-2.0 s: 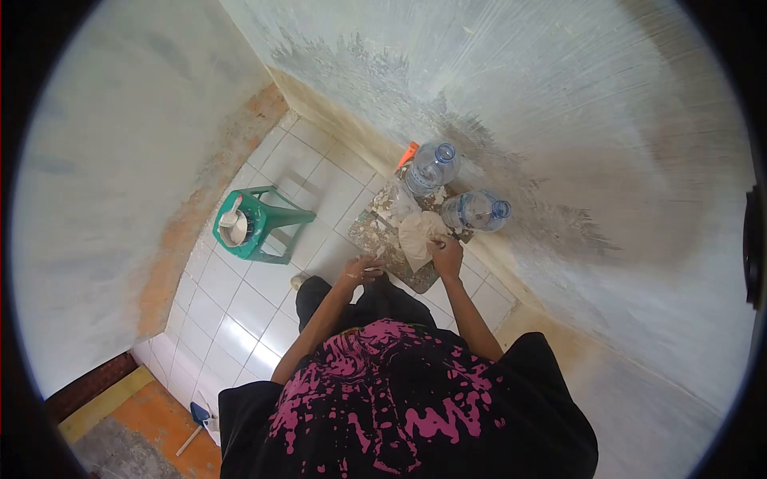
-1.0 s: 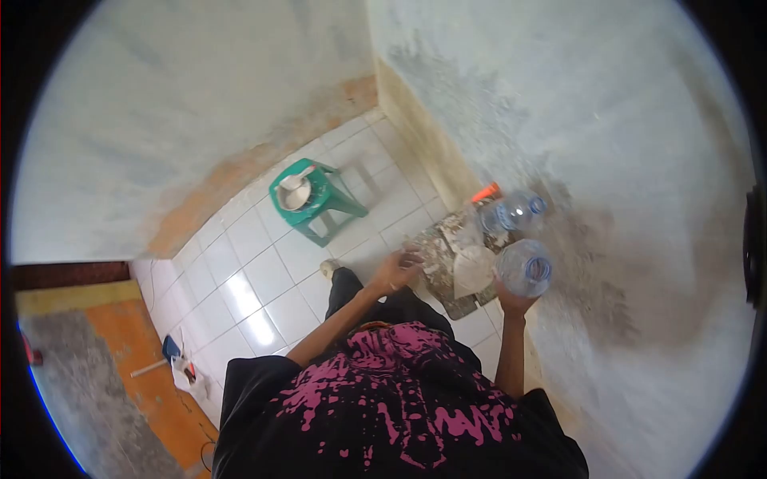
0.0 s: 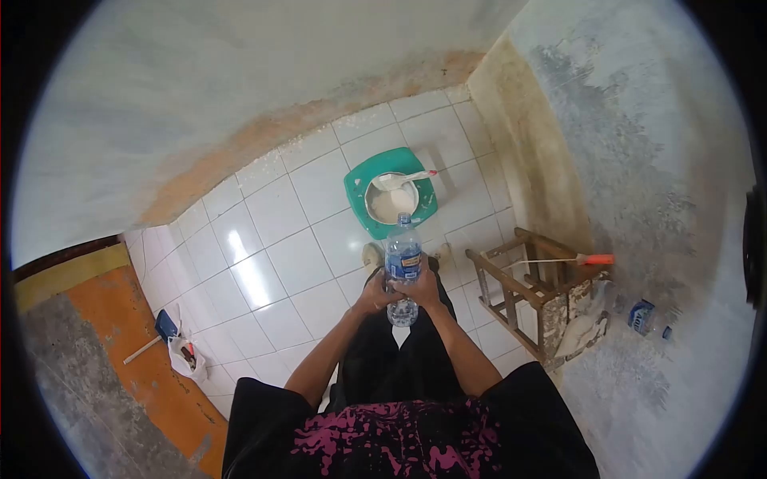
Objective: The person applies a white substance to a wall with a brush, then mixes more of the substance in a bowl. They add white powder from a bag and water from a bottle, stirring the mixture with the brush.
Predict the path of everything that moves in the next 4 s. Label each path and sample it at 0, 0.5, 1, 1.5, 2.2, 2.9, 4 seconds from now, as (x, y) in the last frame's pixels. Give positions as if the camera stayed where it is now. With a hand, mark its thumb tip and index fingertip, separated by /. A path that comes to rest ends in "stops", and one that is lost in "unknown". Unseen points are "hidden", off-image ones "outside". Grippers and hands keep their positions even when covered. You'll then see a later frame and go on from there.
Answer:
left hand: (404, 294)/(394, 273) (394, 291)/(386, 275) (393, 292)/(384, 278) (394, 292)/(385, 280) (394, 293)/(384, 283) (394, 293)/(382, 286) (377, 262)/(374, 247)

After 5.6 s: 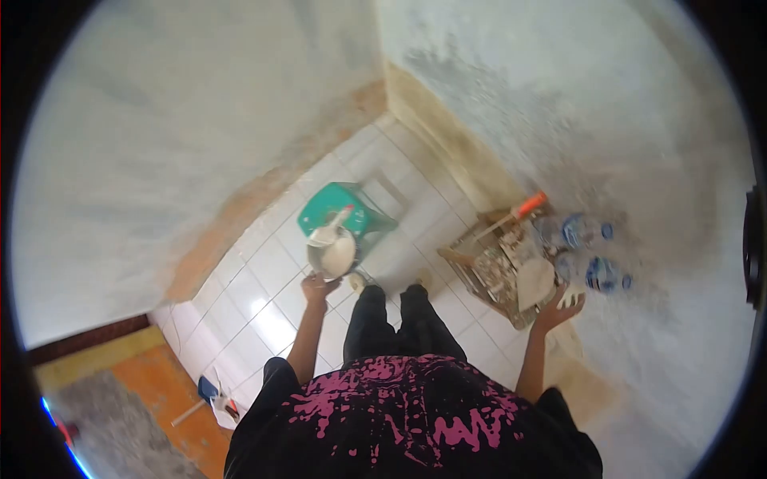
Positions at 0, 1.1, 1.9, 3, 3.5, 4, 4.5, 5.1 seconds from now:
round white mixing bowl: (332, 253) (240, 260) (229, 263) (225, 268) stops
white-coated paintbrush with red-tipped handle: (332, 226) (233, 238) (208, 246) (200, 264) (204, 271) (197, 260) (215, 267) (203, 239)
left hand: (332, 278)/(326, 275) (212, 275)/(233, 248) (208, 272)/(218, 261) (205, 269)/(205, 247) (202, 262)/(209, 243) (199, 260)/(208, 241) (196, 260)/(209, 242) (192, 261)/(208, 241)
right hand: (554, 284)/(573, 289) (237, 245)/(234, 230) (202, 254)/(201, 240) (206, 272)/(204, 266) (215, 283)/(216, 275) (201, 275)/(205, 263) (219, 276)/(219, 267) (202, 255)/(207, 248)

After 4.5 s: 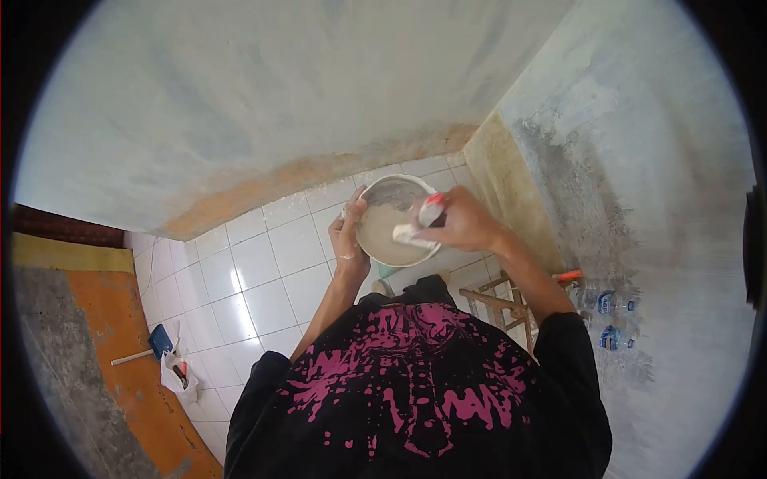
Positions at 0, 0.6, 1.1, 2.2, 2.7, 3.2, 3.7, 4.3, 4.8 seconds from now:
white-coated paintbrush with red-tipped handle: (423, 222) (425, 187) (414, 211) (413, 206) (433, 215) (414, 212) (424, 203) (416, 216) (398, 241)
right hand: (416, 234)/(419, 224) (411, 201)/(420, 198) (400, 222)/(410, 218) (403, 227)/(412, 218) (425, 232)/(430, 224) (404, 233)/(412, 224) (411, 208)/(422, 207) (405, 230)/(407, 213) (401, 243)/(391, 215)

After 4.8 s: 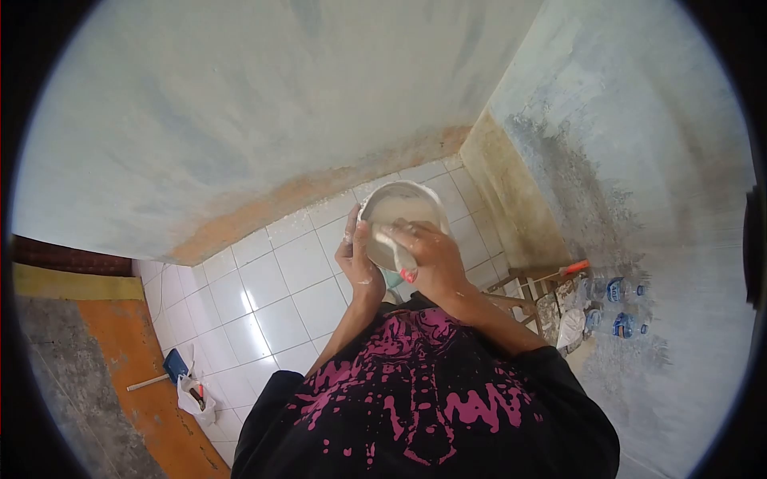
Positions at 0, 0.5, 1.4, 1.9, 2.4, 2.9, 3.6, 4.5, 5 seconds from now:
round white mixing bowl: (403, 225) (400, 225) (397, 231) (390, 228) (401, 234) (403, 235) (401, 234) (403, 243) (397, 237)
white-coated paintbrush with red-tipped handle: (398, 253) (396, 257) (407, 257) (413, 249) (403, 244) (404, 221) (409, 227) (420, 244) (405, 218)
right hand: (401, 254)/(388, 227) (398, 262)/(382, 233) (409, 264)/(386, 243) (419, 257)/(405, 236) (410, 260)/(415, 248) (403, 244)/(407, 229) (400, 249)/(402, 231) (437, 254)/(431, 242) (398, 245)/(399, 225)

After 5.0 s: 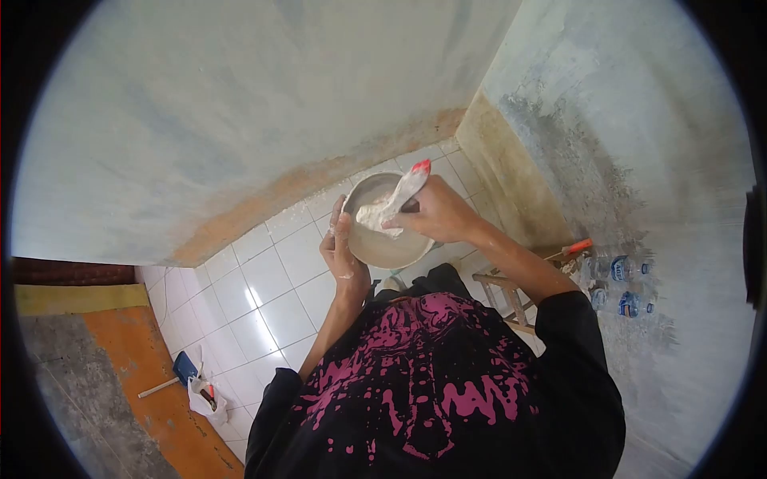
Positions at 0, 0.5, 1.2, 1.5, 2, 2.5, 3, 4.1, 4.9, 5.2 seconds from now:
white-coated paintbrush with red-tipped handle: (394, 201) (397, 219) (408, 219) (409, 217) (402, 218) (406, 211) (406, 203) (417, 221) (397, 211) (401, 200)
right hand: (389, 228)/(388, 208) (403, 240)/(404, 225) (412, 234)/(398, 221) (418, 226)/(401, 218) (403, 239)/(391, 224) (390, 230)/(397, 220) (386, 228)/(396, 222) (428, 233)/(428, 230) (383, 229)/(393, 226) (406, 218)/(408, 216)

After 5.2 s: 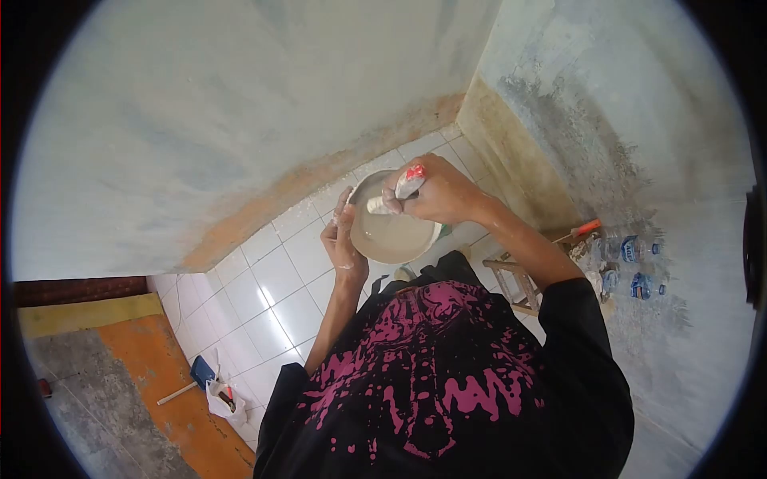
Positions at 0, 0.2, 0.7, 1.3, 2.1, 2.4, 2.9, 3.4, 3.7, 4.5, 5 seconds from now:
round white mixing bowl: (393, 218) (389, 216) (380, 205) (389, 208) (379, 209) (379, 204) (378, 207) (389, 205) (378, 205) (374, 215) (381, 213)
white-coated paintbrush with red-tipped handle: (395, 192) (404, 215) (407, 199) (413, 192) (395, 219) (386, 246) (395, 205) (381, 202) (393, 249) (400, 207) (393, 204)
left hand: (346, 208)/(352, 193) (343, 207)/(350, 192) (334, 205)/(341, 189) (344, 203)/(347, 190) (336, 208)/(336, 193) (337, 204)/(339, 190) (335, 208)/(334, 191) (343, 207)/(339, 188) (332, 208)/(336, 191) (328, 208)/(334, 192) (335, 210)/(341, 195)
right hand: (402, 209)/(404, 207) (410, 217)/(413, 219) (397, 211)/(395, 205) (410, 202)/(405, 196) (393, 232)/(390, 228) (385, 245)/(373, 235) (397, 214)/(388, 209) (376, 216)/(379, 204) (385, 250)/(377, 244) (413, 214)/(401, 213) (394, 235)/(395, 221)

